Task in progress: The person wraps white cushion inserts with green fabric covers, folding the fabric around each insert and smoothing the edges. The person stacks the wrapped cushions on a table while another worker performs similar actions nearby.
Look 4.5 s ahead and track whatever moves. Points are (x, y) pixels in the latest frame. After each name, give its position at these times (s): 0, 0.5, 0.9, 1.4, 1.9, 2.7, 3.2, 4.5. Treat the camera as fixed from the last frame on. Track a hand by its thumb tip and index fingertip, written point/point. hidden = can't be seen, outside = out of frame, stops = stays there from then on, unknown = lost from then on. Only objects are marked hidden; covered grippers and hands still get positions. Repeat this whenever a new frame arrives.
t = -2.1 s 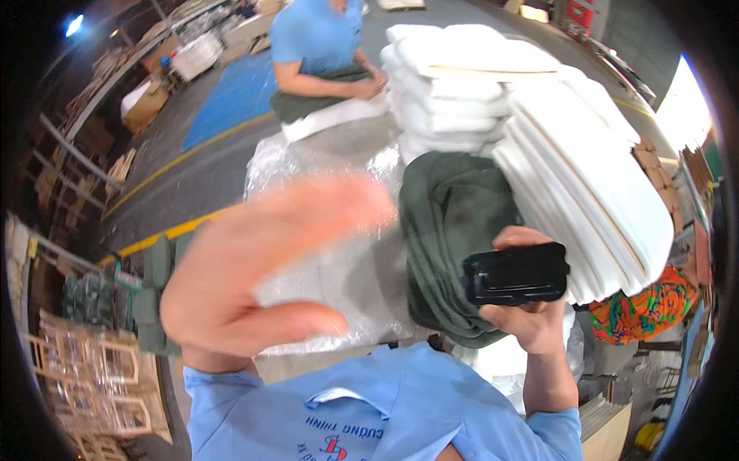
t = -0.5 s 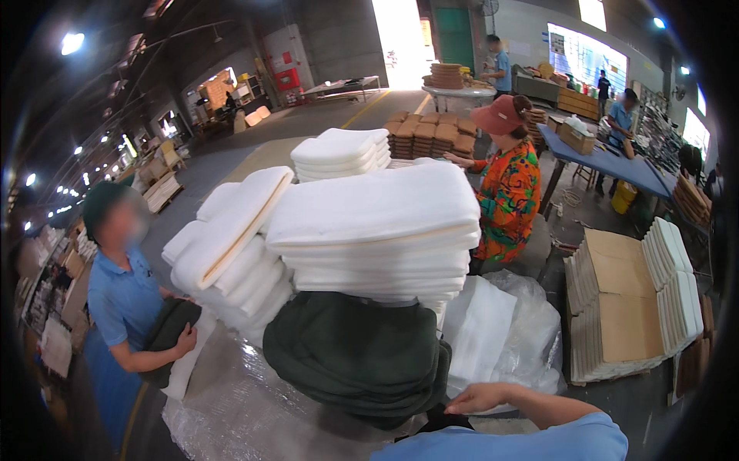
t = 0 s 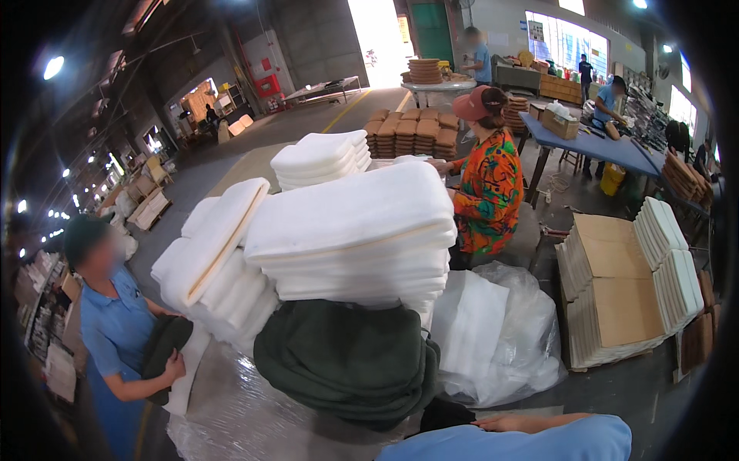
white cushion insert: (352, 210) (352, 210) (344, 222) (351, 228) (340, 207) (320, 439) (341, 449) outside
left hand: outside/(333, 453) (250, 327)/(245, 306) (248, 225)/(241, 229) (258, 216)/(258, 236) (207, 211)/(217, 224) outside outside outside
right hand: (473, 427)/(470, 431) (486, 241)/(481, 249) (455, 187)/(451, 196) (444, 190)/(444, 202) (445, 176)/(444, 185) (334, 424)/(337, 427) (349, 428)/(348, 429) (329, 427)/(336, 418)

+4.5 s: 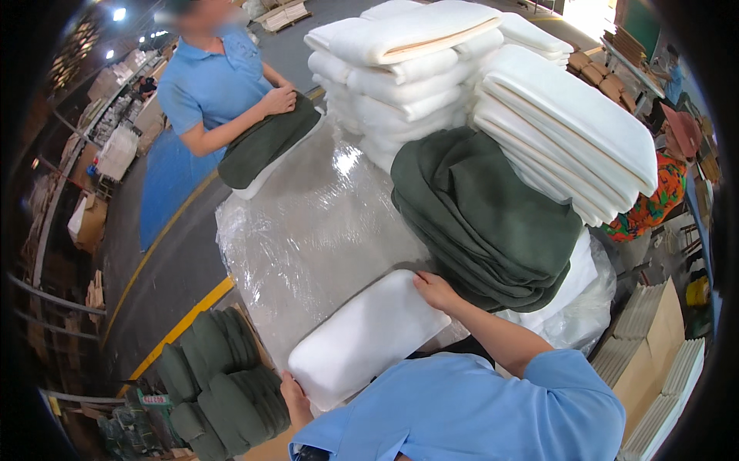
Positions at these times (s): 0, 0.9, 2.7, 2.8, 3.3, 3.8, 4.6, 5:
white cushion insert: (367, 338) (378, 358) (393, 354) (393, 348) (395, 360) (386, 346) (390, 369) (386, 371)
green fabric cover: (497, 207) (497, 207) (498, 209) (498, 202) (487, 213) (485, 210) (491, 219) (371, 273)
left hand: (280, 366)/(294, 368) (249, 384)/(256, 377) (405, 363)/(386, 345) (405, 357)/(386, 339) (409, 362)/(391, 348) (386, 355)/(378, 342) (409, 359)/(409, 330) (319, 298)/(312, 270)
right hand: (413, 276)/(419, 272) (460, 302)/(448, 311) (448, 179)/(441, 166) (437, 175)/(433, 156) (450, 238)/(454, 213) (451, 259)/(450, 225) (428, 233)/(423, 207) (449, 258)/(420, 234)

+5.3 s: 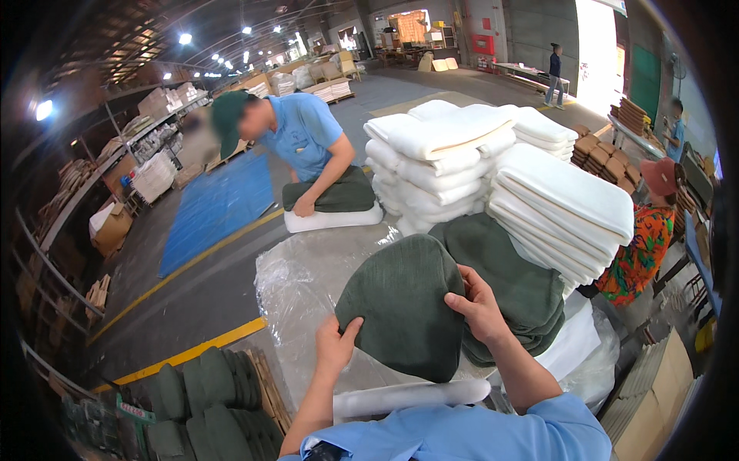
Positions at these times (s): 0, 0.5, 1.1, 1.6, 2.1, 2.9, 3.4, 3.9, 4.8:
green fabric cover: (403, 307) (435, 340) (442, 337) (422, 333) (407, 329) (400, 325) (434, 380) (407, 366) (403, 368)
left hand: (361, 320)/(356, 311) (336, 331)/(385, 317) (398, 364)/(425, 353) (366, 363)/(395, 329) (349, 324)/(387, 308) (325, 327)/(365, 304) (374, 383)/(389, 370) (349, 384)/(359, 378) (338, 394)/(356, 376)
right hand: (451, 290)/(448, 270) (451, 302)/(447, 291) (453, 291)/(451, 283) (459, 285)/(447, 265) (451, 279)/(442, 275) (454, 298)/(445, 283) (432, 319)/(446, 326) (378, 358)/(386, 360) (364, 372)/(366, 371)

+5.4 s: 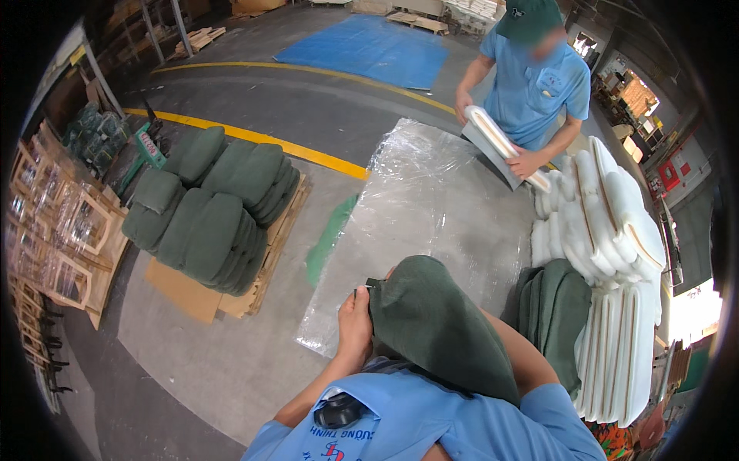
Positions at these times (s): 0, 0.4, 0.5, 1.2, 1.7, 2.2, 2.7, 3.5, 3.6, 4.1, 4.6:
white cushion insert: hidden hidden hidden (491, 392) (438, 362) (428, 362) (421, 356) (432, 375) (445, 379) (507, 440) (505, 444)
green fabric cover: (439, 328) (418, 319) (402, 314) (411, 317) (448, 311) (432, 309) (440, 311) (392, 365) (409, 373) (449, 409) (436, 408)
left hand: (361, 288)/(378, 291) (350, 283)/(363, 288) (346, 284)/(358, 290) (360, 317)/(370, 299) (382, 312)/(383, 302) (381, 311)/(388, 300) (386, 301)/(391, 297) (334, 280)/(341, 272) (353, 250)/(359, 242) (482, 409)/(487, 419) (459, 428)/(468, 432)
right hand: (404, 303)/(397, 302) (372, 278)/(370, 276) (358, 274)/(358, 272) (495, 394)/(496, 357) (515, 346)/(515, 345) (508, 349)/(508, 344) (504, 368)/(510, 360) (451, 428)/(463, 417) (451, 426)/(464, 415) (457, 425)/(469, 420) (430, 413)/(441, 403)

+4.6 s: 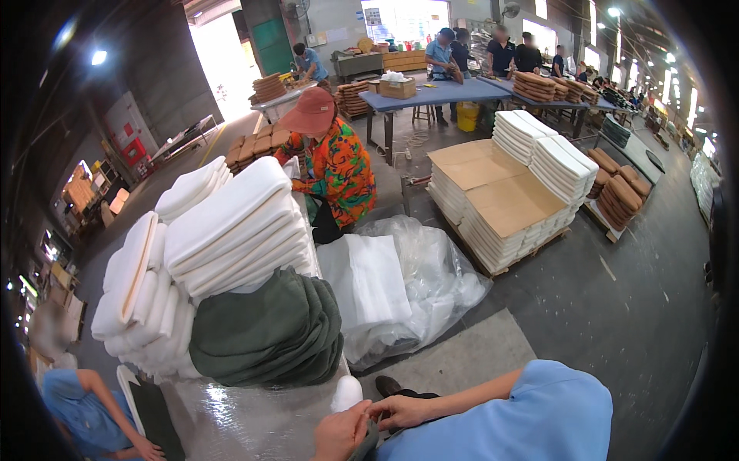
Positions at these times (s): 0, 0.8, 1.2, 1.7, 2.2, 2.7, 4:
white cushion insert: (346, 395) (346, 395) (346, 395) (344, 407) (346, 406) (344, 417) (348, 407)
green fabric cover: (365, 441) (379, 460) outside outside outside outside outside
left hand: (367, 417)/(367, 403) (379, 412)/(381, 403) (323, 419)/(323, 406) (357, 448)/(350, 442) (354, 434)/(349, 437) (353, 447)/(348, 447) (364, 436)/(359, 451)
right hand: (377, 430)/(365, 421) (375, 442)/(372, 450) (382, 432)/(380, 437) (372, 430)/(373, 427) (372, 427)/(376, 427) (374, 440)/(382, 440) (370, 437)/(371, 435)

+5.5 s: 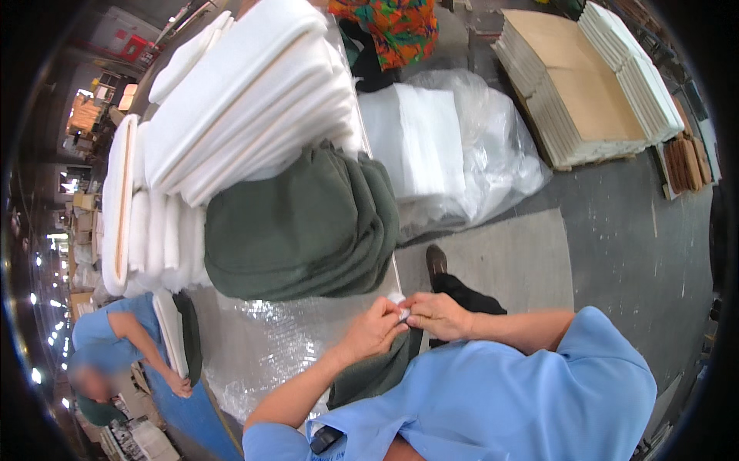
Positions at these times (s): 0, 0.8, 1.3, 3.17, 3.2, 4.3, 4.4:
white cushion insert: (398, 309) (394, 300) (395, 295) (385, 348) (386, 349) (407, 306) (405, 305)
green fabric cover: (372, 371) (378, 341) (383, 335) (405, 371) (405, 371) (400, 359) (402, 356)
left hand: (406, 331)/(399, 323) (401, 308)/(404, 306) (402, 295)/(392, 305) (366, 378)/(371, 378) (366, 377)/(370, 376) (362, 353)/(357, 346) (365, 348)/(360, 342)
right hand: (408, 322)/(407, 323) (401, 297)/(397, 306) (402, 284)/(394, 298) (417, 277)/(415, 298) (417, 277)/(414, 298) (416, 276)/(411, 292) (412, 275)/(407, 294)

